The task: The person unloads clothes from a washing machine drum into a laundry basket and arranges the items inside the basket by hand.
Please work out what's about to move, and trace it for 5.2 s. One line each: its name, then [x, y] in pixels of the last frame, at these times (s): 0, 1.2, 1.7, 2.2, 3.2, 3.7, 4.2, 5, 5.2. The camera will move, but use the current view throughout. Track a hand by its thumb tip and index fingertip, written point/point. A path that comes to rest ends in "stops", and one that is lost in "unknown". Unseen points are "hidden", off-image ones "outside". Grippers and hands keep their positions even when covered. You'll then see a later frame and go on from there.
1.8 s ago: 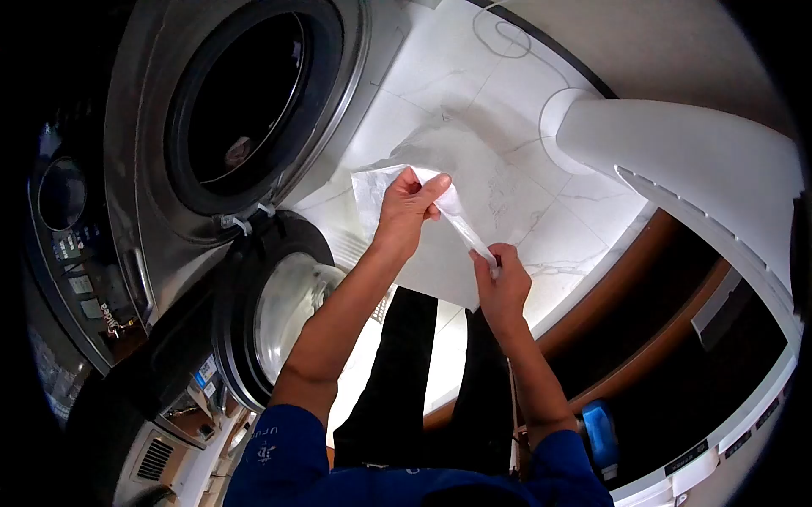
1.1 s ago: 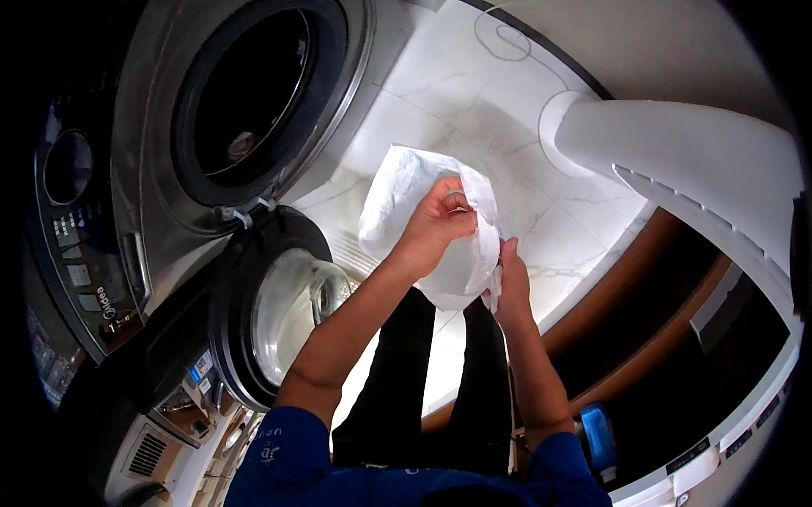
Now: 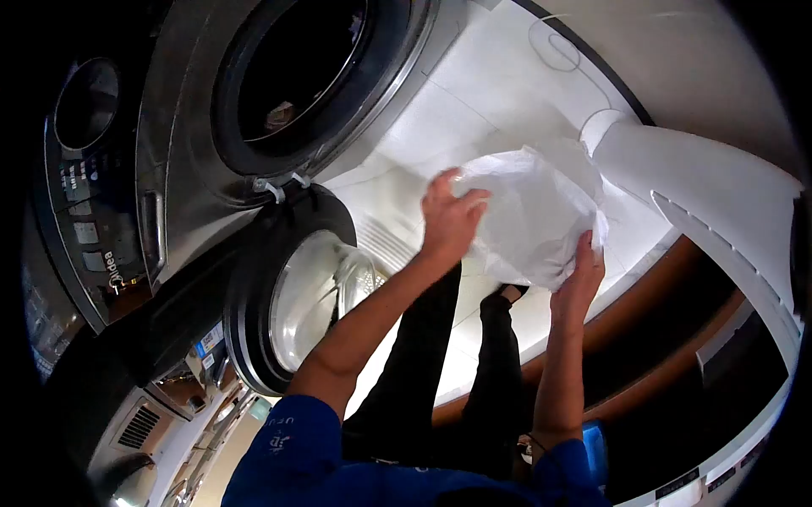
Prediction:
white plastic bag: [530, 218] [597, 319] [531, 364] [498, 407] [453, 438] [416, 445] [438, 483] [454, 469] [446, 467]
left hand: [480, 207]/[487, 192] [526, 333]/[516, 308] [475, 308]/[478, 297] [481, 377]/[479, 349] [416, 439]/[421, 437] [391, 459]/[392, 458] [397, 478]/[405, 469] [398, 446]/[401, 442] [401, 446]/[406, 440]
right hand: [588, 235]/[578, 223] [631, 359]/[614, 336] [535, 419]/[522, 401] [476, 435]/[472, 425] [434, 466]/[444, 451] [391, 442]/[392, 439] [417, 488]/[417, 488] [433, 467]/[442, 473] [435, 472]/[446, 474]

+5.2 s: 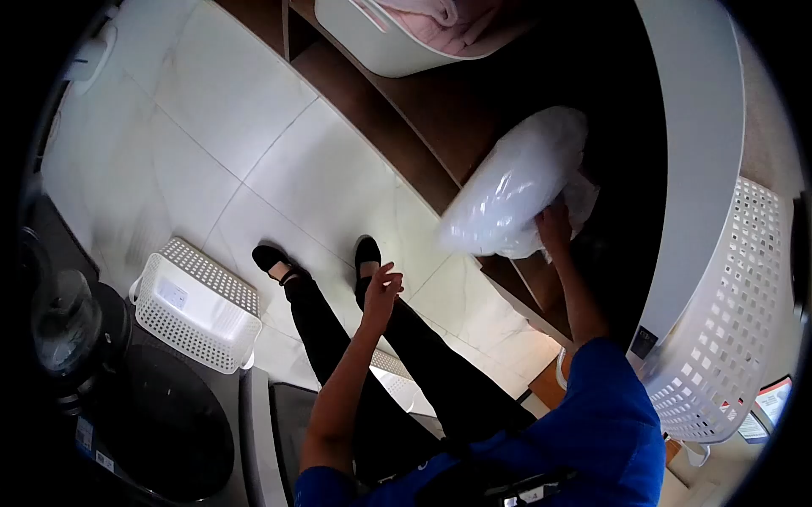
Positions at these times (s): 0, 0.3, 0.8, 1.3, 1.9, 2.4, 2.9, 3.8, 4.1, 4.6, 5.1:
white plastic bag: [520, 184] [497, 194] [481, 207] [463, 246] outside outside hidden [161, 490] hidden hidden outside
white perforated laundry basket: [726, 317] [726, 317] [726, 317] [726, 317] [726, 317] [726, 317] [729, 335] [717, 327] [771, 296] [776, 177] [743, 107]
crumpled white wipe: hidden hidden hidden hidden hidden hidden [704, 439] [646, 450] [665, 466] [702, 416] [698, 346]
small paper slip: [670, 245] [670, 245] [670, 245] [670, 245] [670, 245] [670, 245] [670, 245] [670, 245] [670, 245] [670, 245] [690, 246]
left hand: [399, 279]/[394, 265] [446, 238]/[407, 200] [408, 224]/[413, 216] [368, 264]/[368, 251] outside/[405, 489] outside unknown
right hand: [535, 213]/[542, 188] [559, 232]/[574, 224] [533, 240]/[538, 235] [531, 277]/[536, 262] [508, 457]/[472, 491] outside [711, 437]/[709, 428] [661, 438]/[658, 426] [689, 452]/[690, 435] [743, 396]/[733, 362] [684, 285]/[690, 265]

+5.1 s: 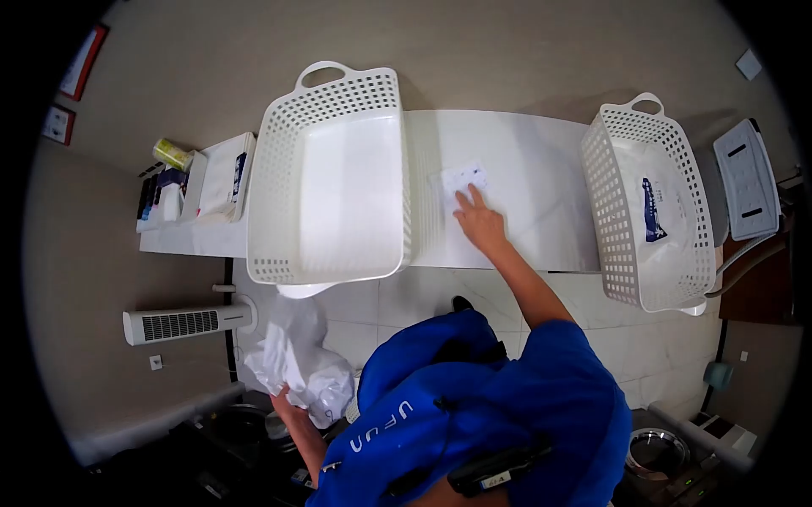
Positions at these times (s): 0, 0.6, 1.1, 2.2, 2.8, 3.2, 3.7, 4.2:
white plastic bag: [297, 364] [390, 325] [433, 321] [586, 200] [452, 263] [487, 267] [493, 257] hidden
crumpled white wipe: [451, 244] [489, 200] hidden hidden hidden hidden hidden [451, 327]
small paper slip: [467, 179] [495, 141] stops
left hand: [287, 382]/[275, 373] [363, 345]/[351, 334] [416, 322]/[423, 314] [472, 354]/[471, 351] [474, 351]/[473, 348] [467, 353]/[466, 348] [460, 365]/[459, 362] [427, 436]/[426, 434]
right hand: [458, 214]/[462, 195] [482, 192]/[481, 182] [447, 320]/[458, 300] [592, 206]/[595, 192] [468, 273]/[468, 261] [501, 267]/[498, 260] [511, 326]/[518, 320] [436, 309]/[444, 318]

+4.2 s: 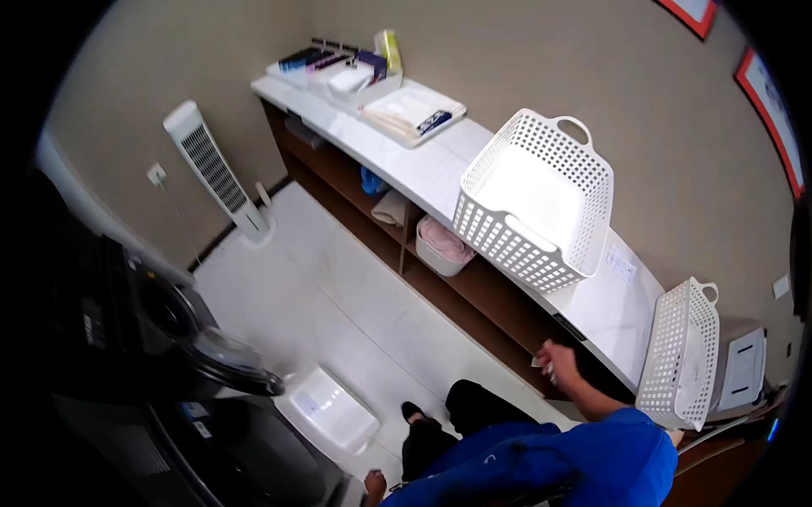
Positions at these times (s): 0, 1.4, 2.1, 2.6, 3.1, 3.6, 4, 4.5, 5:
white perforated laundry basket: [535, 203] [452, 150] [463, 149] [471, 142] [460, 154] [433, 117] [318, 121] [270, 183] [289, 274]
crumpled white wipe: [546, 365] [588, 178] hidden hidden hidden hidden [362, 156] [357, 199] hidden
left hand: [382, 468]/[380, 466] [425, 236]/[409, 222] [421, 231]/[405, 214] [429, 223]/[411, 206] [427, 239]/[410, 219] [451, 232]/[415, 220] [298, 169]/[268, 158] [238, 230]/[216, 222] [290, 282]/[293, 291]
right hand: [548, 343]/[541, 356] [592, 160]/[588, 150] [455, 224]/[450, 218] [427, 146]/[422, 135] [451, 61]/[452, 54] [393, 175]/[384, 169] [363, 142]/[344, 137] [345, 186]/[351, 196] [300, 222]/[308, 224]

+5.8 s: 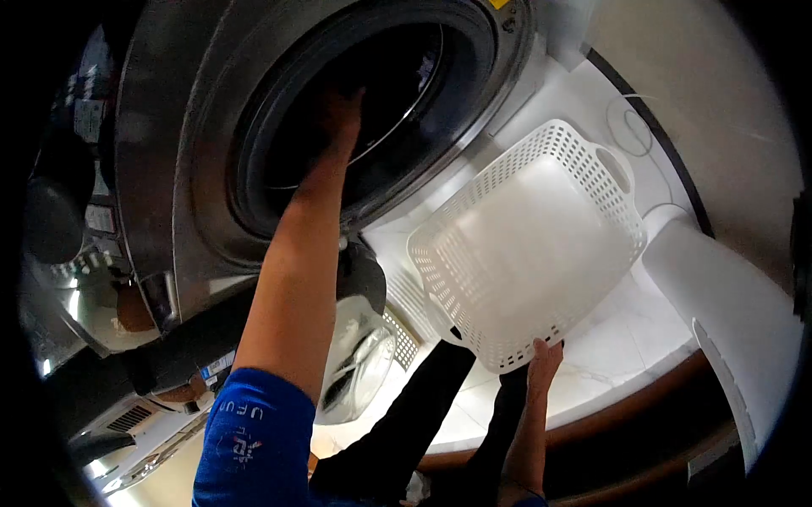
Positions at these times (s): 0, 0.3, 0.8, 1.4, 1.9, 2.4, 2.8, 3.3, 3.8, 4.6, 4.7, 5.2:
white perforated laundry basket: [527, 243] [528, 236] [538, 241] [531, 247] [526, 242] [528, 237] [523, 238] [527, 238] [530, 233] [526, 224] stops
black garment: hidden hidden hidden [387, 231] [505, 246] [479, 204] [471, 197] [471, 249] [489, 260] stops
pale pink cloth: hidden hidden hidden [447, 229] [546, 251] [546, 251] [546, 251] [546, 251] hidden hidden hidden hidden
lavender checked garment: hidden hidden hidden hidden hidden hidden hidden [449, 175] [502, 204] [533, 240] stops
lavender checked garment: hidden hidden hidden hidden hidden hidden hidden hidden hidden [385, 152] [385, 152] [392, 124]
left hand: [360, 88]/[324, 71] [391, 93]/[362, 75] [357, 85]/[336, 76] [394, 259]/[368, 220] [491, 200]/[484, 196] [388, 101]/[364, 90] [382, 147]/[346, 128] [477, 295]/[481, 271] [479, 193]/[474, 174] [496, 219]/[499, 203] [446, 143]/[430, 127] [362, 113]/[352, 104]
right hand: [539, 342]/[549, 325] [536, 329]/[543, 319] [539, 332]/[545, 324] [504, 345]/[518, 331] [508, 334]/[514, 327] [511, 328]/[519, 319] [510, 332]/[515, 320] [512, 326]/[520, 314] [515, 321]/[522, 311] [522, 311]/[526, 304] [527, 306]/[530, 301] [527, 307]/[529, 303]

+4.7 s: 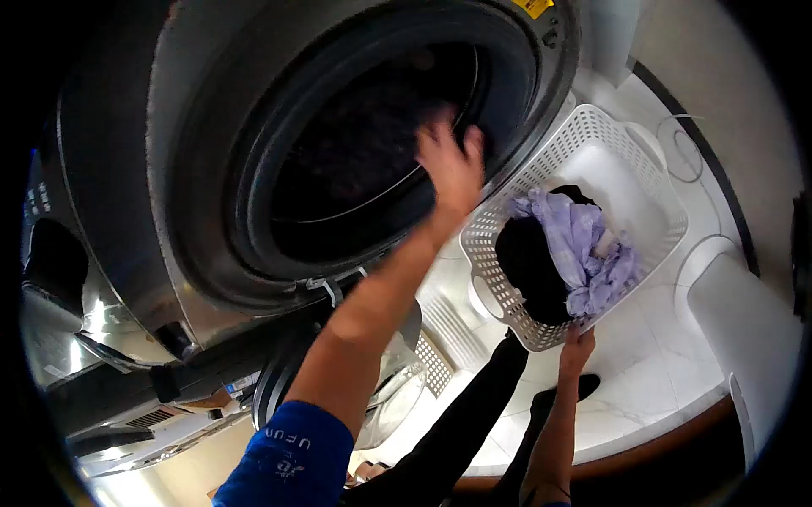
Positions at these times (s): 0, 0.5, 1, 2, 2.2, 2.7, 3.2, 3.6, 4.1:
lavender checked garment: [374, 127] [419, 124] [383, 131] [614, 213] stops
small white cloth: hidden hidden hidden hidden hidden [422, 85] [526, 130] [597, 195] [597, 195]
left hand: [473, 131]/[453, 115] [387, 116]/[377, 107] [362, 101]/[351, 96] [484, 102]/[465, 84] [422, 79]/[410, 68] [418, 87]/[412, 81] [575, 241]/[591, 229] [504, 152]/[503, 128] [391, 156]/[385, 147]

